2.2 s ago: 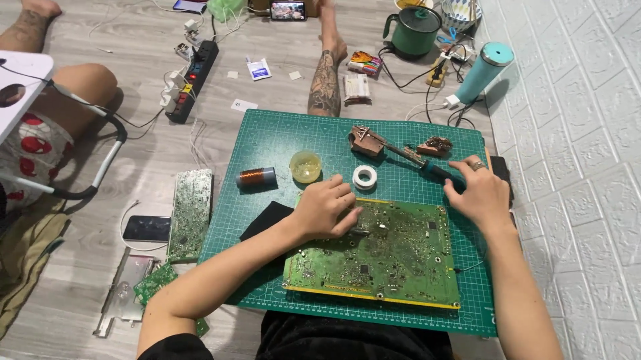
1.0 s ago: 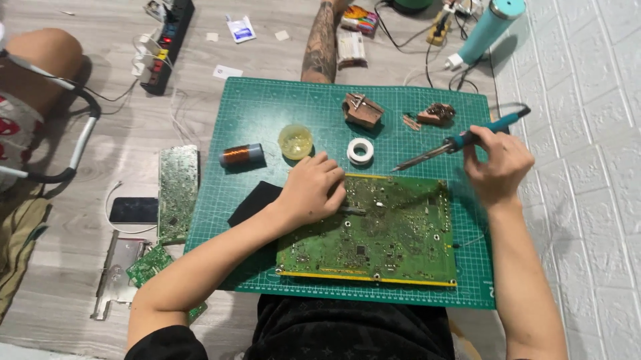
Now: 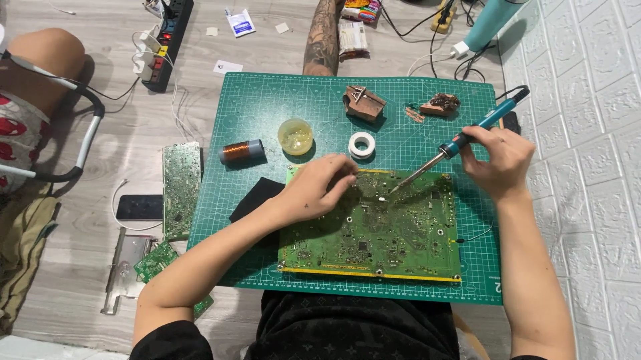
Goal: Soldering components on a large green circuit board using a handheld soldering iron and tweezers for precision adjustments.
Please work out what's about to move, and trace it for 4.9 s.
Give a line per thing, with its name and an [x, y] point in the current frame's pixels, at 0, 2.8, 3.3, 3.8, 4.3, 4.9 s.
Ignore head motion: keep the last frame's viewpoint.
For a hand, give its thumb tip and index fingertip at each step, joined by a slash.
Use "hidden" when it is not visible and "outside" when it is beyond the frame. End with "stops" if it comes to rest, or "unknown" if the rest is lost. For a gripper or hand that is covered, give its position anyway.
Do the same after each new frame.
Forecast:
left hand: [350, 179]/[352, 173] [359, 197]/[354, 168] [349, 188]/[352, 169] [351, 184]/[352, 165] stops

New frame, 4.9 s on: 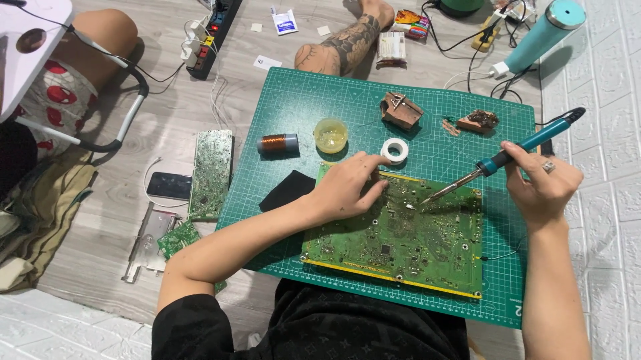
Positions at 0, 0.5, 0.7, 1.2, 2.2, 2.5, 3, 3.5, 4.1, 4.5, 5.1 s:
teal-handled soldering iron: [492, 165] [488, 165] [487, 166] [483, 165] [478, 166] [475, 168] stops
metal tweezers: [387, 175] [389, 178] [390, 182] [390, 189] [393, 199] stops
left hand: [382, 181]/[387, 162] [380, 186]/[384, 175] [382, 189]/[385, 177] [383, 193]/[389, 181] [386, 195]/[390, 192] [387, 195]/[390, 191] [387, 199]/[395, 194] [385, 199]/[393, 194] stops
right hand: [511, 149]/[507, 143] [509, 147]/[502, 145] [508, 147]/[501, 146] [504, 151]/[497, 145] [498, 154]/[490, 145] [495, 152]/[486, 147] stops

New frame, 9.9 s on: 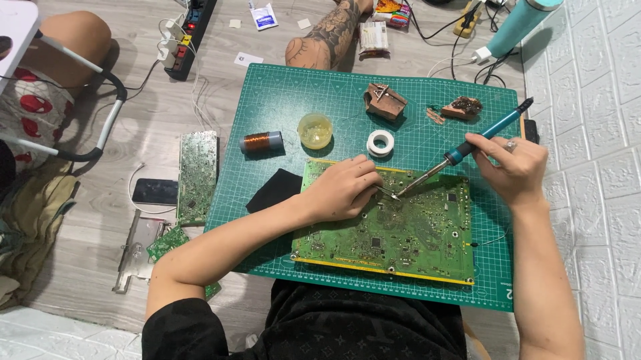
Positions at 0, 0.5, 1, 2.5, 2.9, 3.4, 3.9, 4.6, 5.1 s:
teal-handled soldering iron: [459, 154] [458, 154] [462, 153] [485, 145] [507, 140] [501, 146] [491, 151] [489, 162] [486, 162]
right hand: [481, 144]/[470, 135] [480, 144]/[469, 136] [481, 144]/[472, 134] [510, 149]/[505, 124] [527, 127]/[541, 124] [521, 129]/[521, 127] [509, 138]/[510, 126] [501, 137]/[506, 145] [500, 140]/[501, 143]

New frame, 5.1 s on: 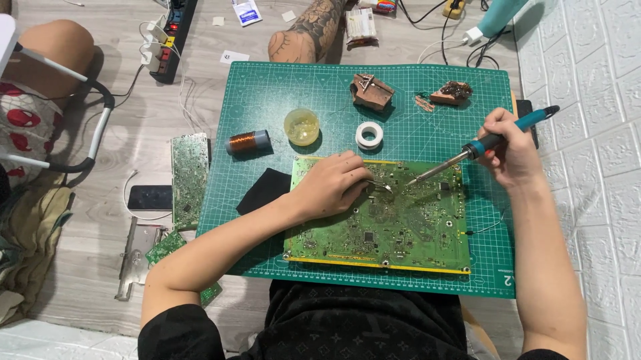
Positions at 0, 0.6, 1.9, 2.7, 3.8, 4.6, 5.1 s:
right hand: [492, 124]/[493, 126] [496, 122]/[498, 124] [498, 126]/[491, 116] [495, 127]/[487, 118] [495, 127]/[486, 119] stops

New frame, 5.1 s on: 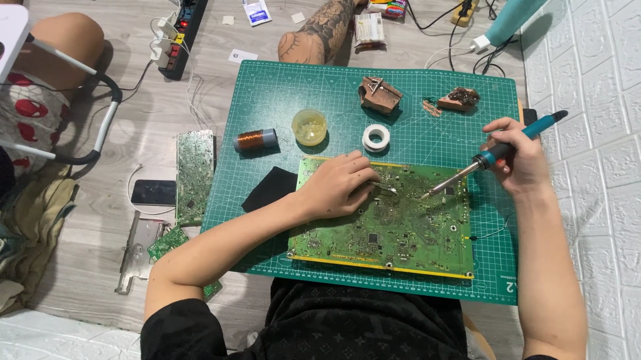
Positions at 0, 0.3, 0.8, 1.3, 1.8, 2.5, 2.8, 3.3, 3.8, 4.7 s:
teal-handled soldering iron: [489, 158] [489, 157] [483, 154] [478, 152] [465, 158] stops
right hand: [498, 132]/[491, 126] [499, 133]/[491, 127] [496, 123]/[497, 124] [492, 126]/[499, 131] [475, 129]/[484, 139] stops

